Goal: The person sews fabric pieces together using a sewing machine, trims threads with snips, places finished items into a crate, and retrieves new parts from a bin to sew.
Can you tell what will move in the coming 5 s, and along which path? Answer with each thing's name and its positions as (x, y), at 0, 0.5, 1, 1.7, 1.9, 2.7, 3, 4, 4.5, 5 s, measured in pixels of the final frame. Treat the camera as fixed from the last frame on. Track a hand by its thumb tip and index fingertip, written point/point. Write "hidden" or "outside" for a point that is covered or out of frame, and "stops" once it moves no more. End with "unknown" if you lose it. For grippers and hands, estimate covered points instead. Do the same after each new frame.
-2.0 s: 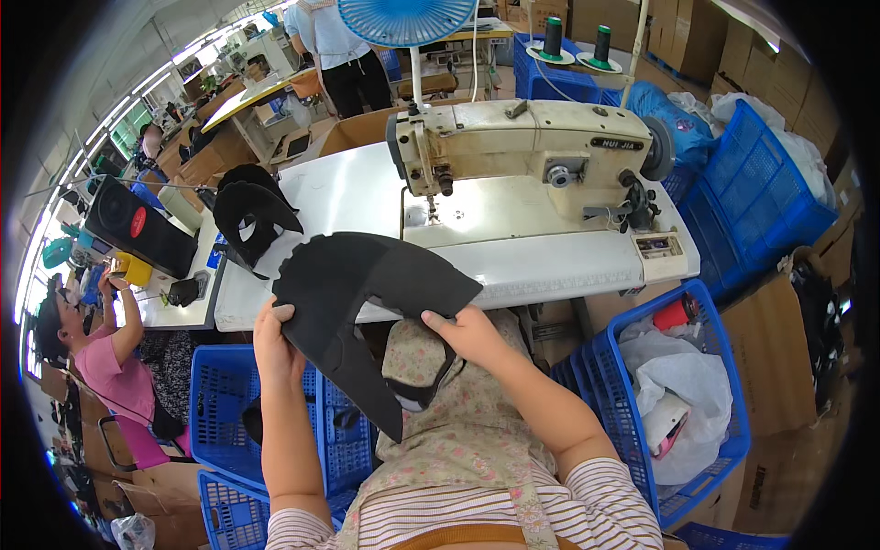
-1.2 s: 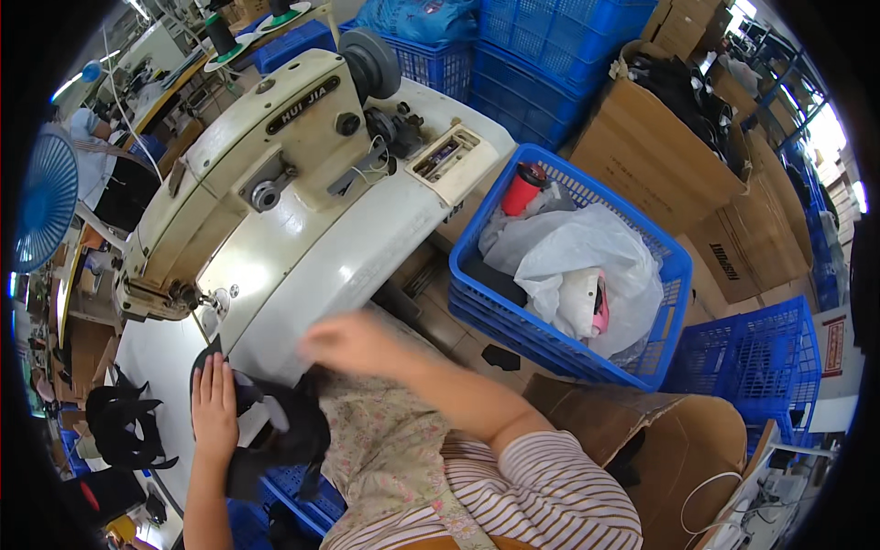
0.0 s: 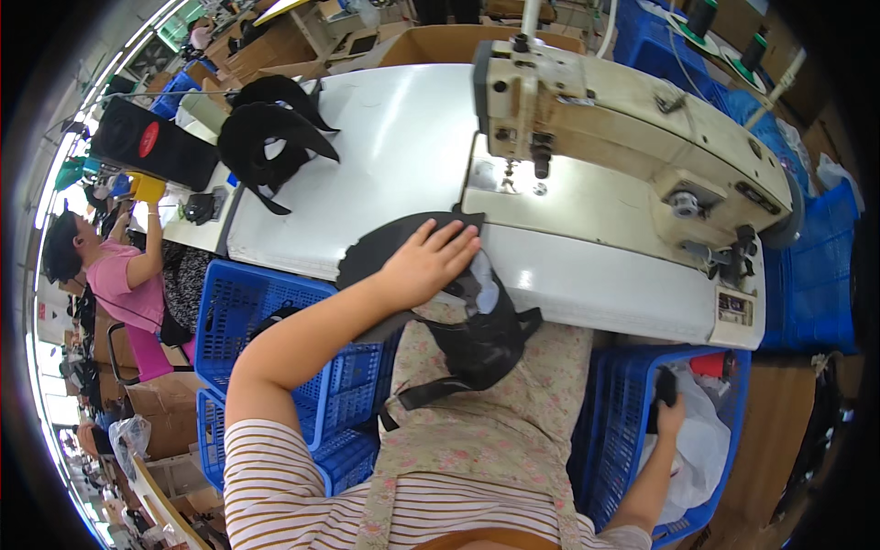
large black shoe upper: (447, 302) (452, 312) (455, 300) (471, 291) (473, 288) (473, 284) (476, 283) (482, 265) stops
small black fabric piece: (665, 389) (698, 382) (554, 235) (570, 214) (566, 206) (563, 204) (564, 203) (563, 187) (573, 191) (575, 191)
left hand: (444, 271)/(472, 241) (458, 279)/(479, 247) (468, 260)/(498, 241) (467, 252)/(492, 224) (465, 251)/(500, 222) (458, 258)/(495, 222) (459, 256)/(497, 220) (464, 245)/(502, 205) (468, 244)/(500, 208) (474, 239)/(501, 206)
right hand: (659, 402)/(668, 395) (697, 393)/(721, 364) (558, 254)/(572, 207) (522, 254)/(520, 226) (520, 249)/(516, 223) (518, 249)/(511, 224) (518, 246)/(511, 221) (521, 225)/(513, 200) stops

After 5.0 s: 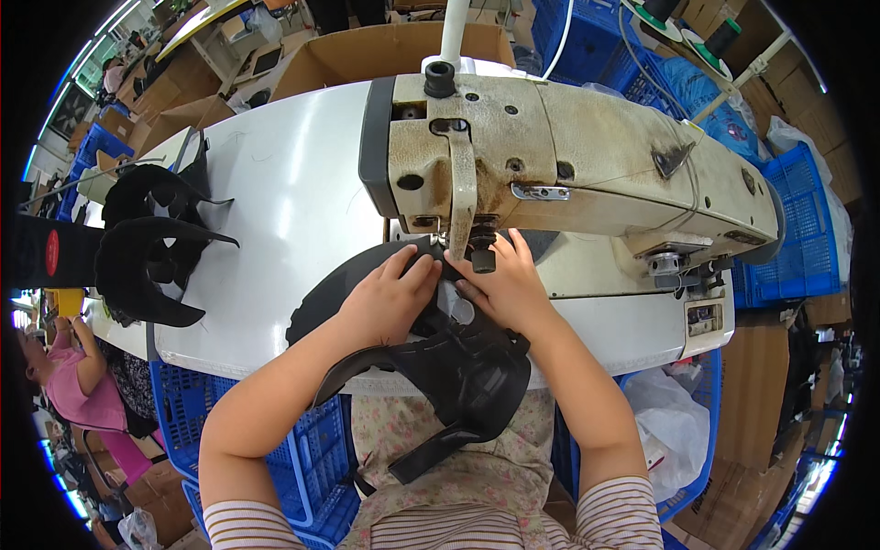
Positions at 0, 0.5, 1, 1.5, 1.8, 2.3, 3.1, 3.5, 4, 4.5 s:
large black shoe upper: (430, 337) (431, 336) (427, 346) (425, 336) (424, 335) (421, 318) (416, 305) (414, 302) (411, 289) (370, 267)
small black fabric piece: (525, 245) (525, 244) (517, 247) (512, 247) (513, 248) (513, 238) (510, 230) (512, 248) (513, 270) (514, 292)
left hand: (410, 305)/(435, 262) (412, 299)/(437, 262) (417, 302)/(431, 267) (415, 303)/(433, 265) (417, 303)/(434, 260) (415, 274)/(421, 245) (409, 257)/(422, 229) (416, 252)/(424, 230) (344, 381)/(363, 362) (367, 227)/(366, 206)
right hand: (458, 284)/(445, 254) (461, 285)/(461, 268) (448, 320)/(454, 314) (460, 335)/(472, 312) (460, 333)/(475, 312) (456, 303)/(469, 287) (452, 274)/(463, 257) (456, 272)/(471, 264) (457, 269)/(480, 269) (423, 294)/(431, 281)

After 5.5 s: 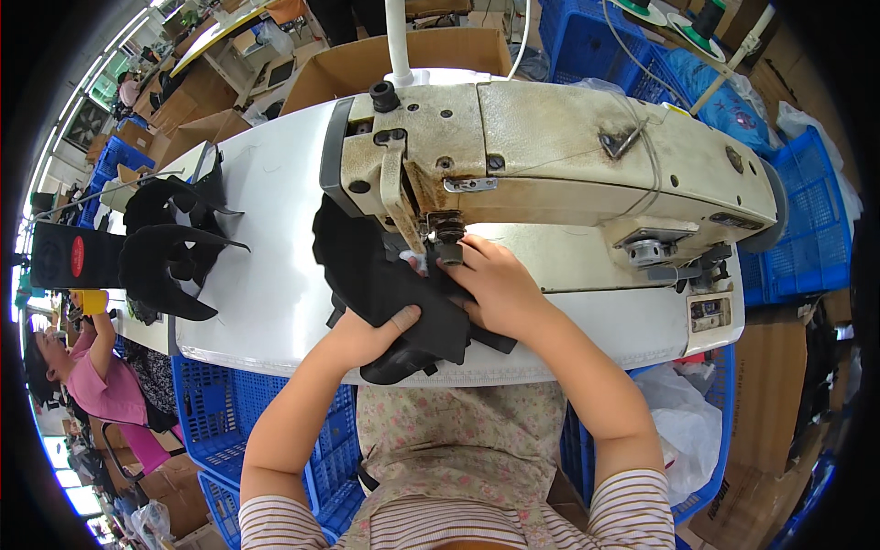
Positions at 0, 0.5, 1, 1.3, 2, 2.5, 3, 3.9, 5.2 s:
large black shoe upper: (385, 286) (392, 280) (392, 275) (388, 275) (393, 273) (375, 277) (362, 268) (362, 262) (358, 231)
small black fabric piece: (481, 323) (483, 317) (483, 319) (478, 324) (481, 324) (473, 318) (474, 308) (467, 304) (465, 276)
right hand: (455, 298)/(447, 266) (468, 297)/(451, 255) (465, 297)/(451, 256) (462, 297)/(450, 255) (464, 295)/(449, 253) (459, 290)/(450, 250) (461, 279)/(451, 249) (458, 277)/(451, 249) (473, 271)/(457, 241)

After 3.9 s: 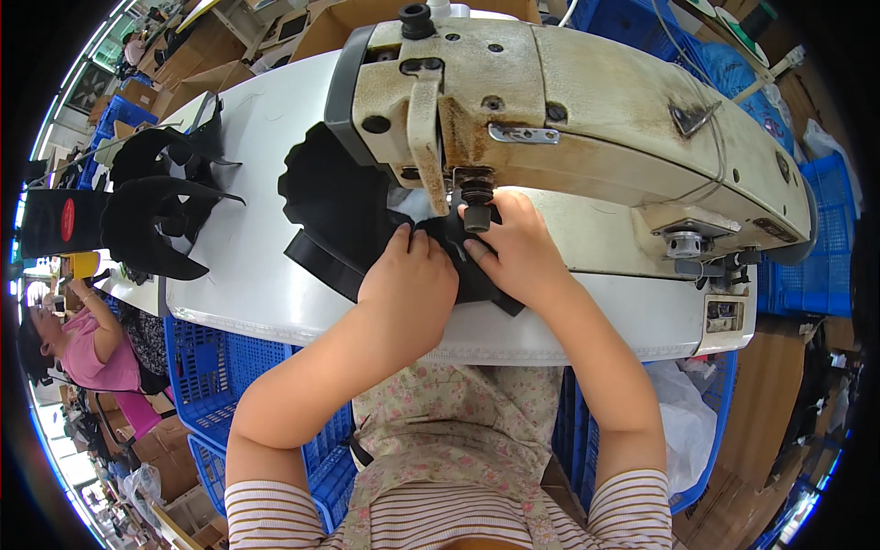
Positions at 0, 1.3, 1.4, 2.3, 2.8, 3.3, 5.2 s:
large black shoe upper: (369, 220) (366, 186) (360, 187) (356, 184) (361, 169) (361, 165) (362, 186)
small black fabric piece: (481, 275) (481, 244) (482, 243) (473, 235) (461, 234) (457, 232) (467, 243)
left hand: (425, 299)/(431, 250) (427, 250)/(426, 222) (425, 250)/(426, 221) (413, 255)/(427, 224) (399, 244)/(422, 216) (402, 240)/(423, 212) (411, 261)/(432, 233)
right hand: (474, 244)/(468, 213) (490, 239)/(475, 205) (496, 252)/(480, 212) (491, 242)/(471, 228) (474, 265)/(459, 236) (470, 263)/(458, 233) (482, 251)/(464, 237)

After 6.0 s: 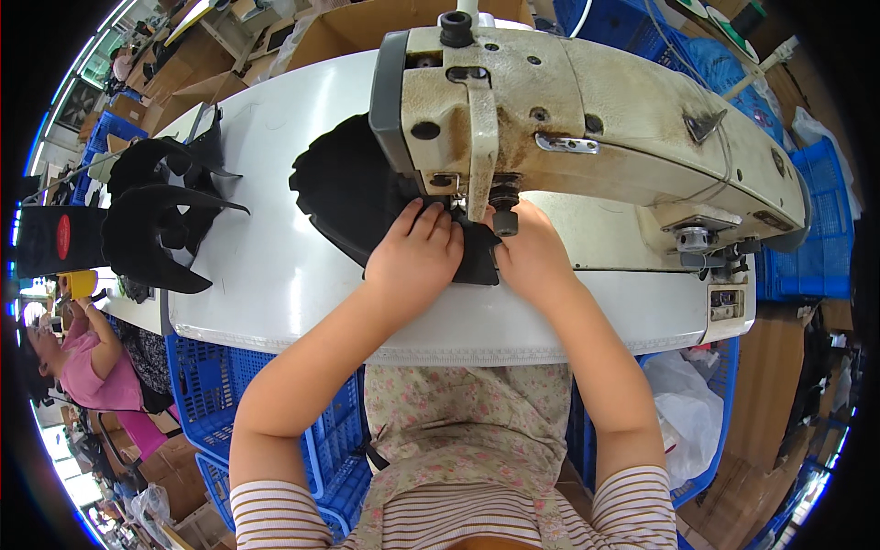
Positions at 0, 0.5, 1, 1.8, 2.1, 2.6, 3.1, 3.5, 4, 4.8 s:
large black shoe upper: (371, 192) (376, 208) (378, 209) (361, 192) (359, 189) (358, 173) (362, 181) (377, 209) (382, 218) (376, 194)
left hand: (441, 254)/(452, 229) (453, 242)/(454, 218) (458, 241)/(459, 211) (432, 256)/(445, 224) (433, 250)/(442, 223) (421, 231)/(441, 206) (437, 258)/(438, 234) (461, 269)/(463, 245) (449, 269)/(450, 245) (442, 258)/(442, 244)
right hand: (500, 242)/(488, 225) (510, 225)/(493, 216) (513, 222)/(495, 210) (498, 233)/(480, 221) (498, 230)/(479, 219) (504, 234)/(491, 222) (507, 232)/(477, 215) (510, 249)/(483, 225) (498, 275)/(481, 236) (482, 274)/(485, 239)

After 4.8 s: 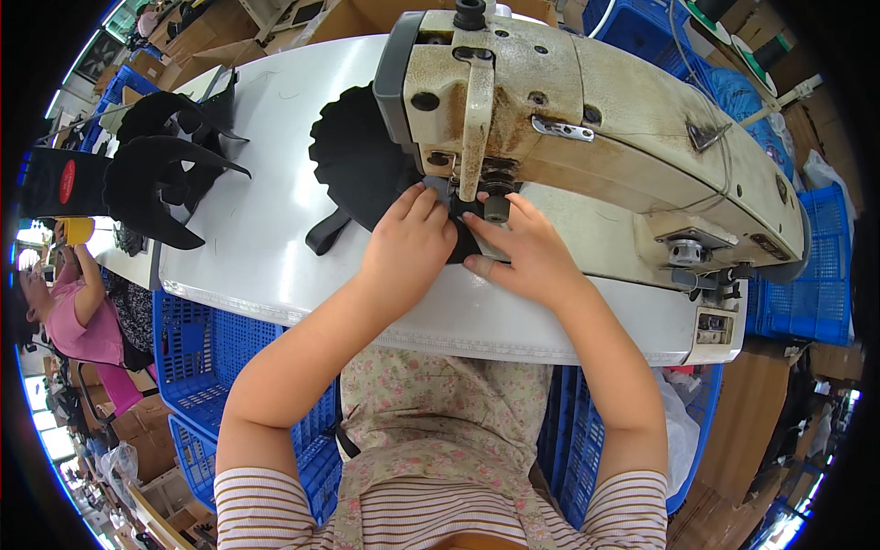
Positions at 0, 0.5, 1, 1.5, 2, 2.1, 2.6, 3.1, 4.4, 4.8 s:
large black shoe upper: (378, 172) (374, 161) (370, 160) (383, 161) (461, 210) (467, 211) (474, 215) (476, 209) (540, 195) (540, 192)
left hand: (435, 243)/(437, 229) (435, 225)/(436, 209) (436, 216)/(437, 199) (441, 238)/(446, 224) (424, 227)/(428, 209) (422, 222)/(431, 202) (425, 229)/(439, 213) (425, 217)/(439, 203) (422, 182)/(441, 174) (423, 183)/(441, 174)
right hand: (473, 264)/(480, 230) (473, 242)/(484, 209) (473, 236)/(484, 200) (513, 174)/(510, 149) (518, 235)/(502, 208) (516, 243)/(499, 217) (502, 245)/(499, 230) (498, 246)/(488, 226) (493, 222)/(495, 223) (489, 216)/(470, 194)

